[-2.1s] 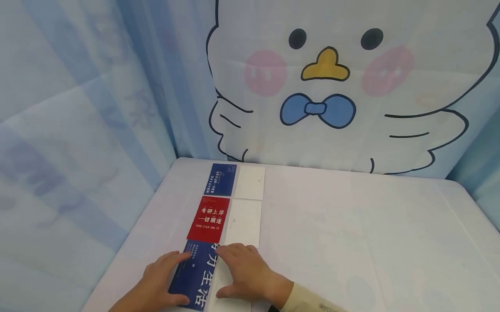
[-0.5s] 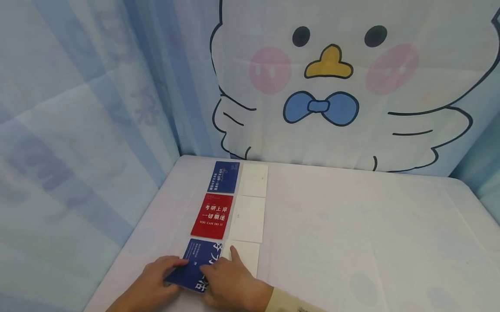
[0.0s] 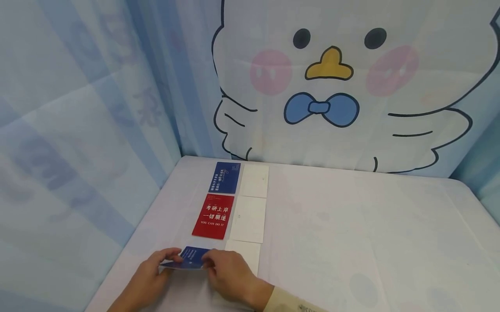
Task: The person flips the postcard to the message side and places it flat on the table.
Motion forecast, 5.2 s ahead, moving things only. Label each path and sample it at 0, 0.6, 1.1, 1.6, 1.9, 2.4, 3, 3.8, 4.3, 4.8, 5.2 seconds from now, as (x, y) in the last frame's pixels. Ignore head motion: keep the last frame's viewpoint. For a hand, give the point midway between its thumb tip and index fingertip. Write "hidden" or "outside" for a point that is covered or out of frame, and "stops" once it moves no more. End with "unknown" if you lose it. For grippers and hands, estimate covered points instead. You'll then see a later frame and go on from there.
blue postcard with large white characters: (189, 259) (188, 257) (192, 258) (195, 262) (196, 263) (197, 264) (197, 265) stops
left hand: (180, 258) (172, 248) (182, 251) (188, 259) (189, 260) (190, 261) (189, 262) stops

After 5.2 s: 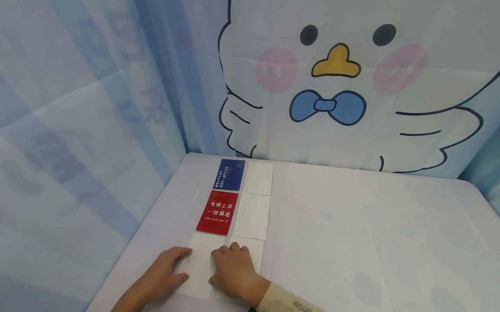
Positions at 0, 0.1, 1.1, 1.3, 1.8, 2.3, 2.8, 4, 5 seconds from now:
red postcard with white text: (218, 212) (218, 212) (219, 212) (220, 212) (220, 205) (220, 204) (218, 206) (215, 197) (219, 204)
left hand: (193, 262) (194, 261) (216, 215) (216, 215) (214, 213) (211, 211) (207, 209) (201, 194) (211, 199)
right hand: (214, 268) (215, 266) (224, 223) (225, 223) (227, 217) (231, 211) (233, 209) (233, 195) (230, 200)

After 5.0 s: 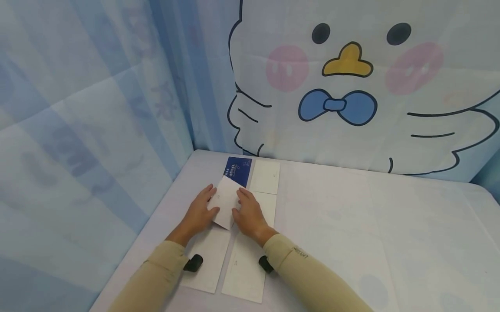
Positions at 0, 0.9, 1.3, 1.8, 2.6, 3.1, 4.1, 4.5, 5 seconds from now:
left hand: (218, 196) (217, 205) (217, 208) (217, 208) (218, 219) (219, 219) (219, 194) (221, 175) (230, 173)
right hand: (237, 198) (237, 210) stops

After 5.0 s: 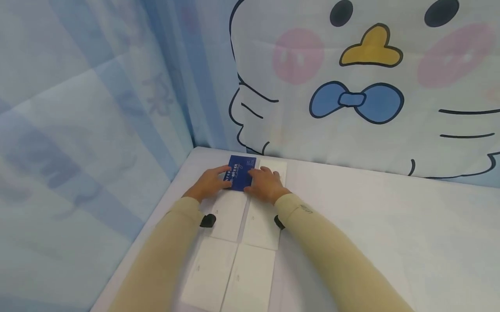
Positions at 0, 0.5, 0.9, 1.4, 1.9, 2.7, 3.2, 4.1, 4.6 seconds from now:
blue postcard with small white text: (239, 173) (239, 173) (240, 170) (238, 172) (236, 168) (238, 163) (240, 168) stops
left hand: (232, 174) (233, 178) (231, 178) (228, 176) (224, 161) (228, 160) (231, 167) (233, 171) (233, 172)
right hand: (248, 180) (245, 182) (245, 178) (250, 174) (252, 161) (251, 162) (251, 170) (251, 175) (252, 174)

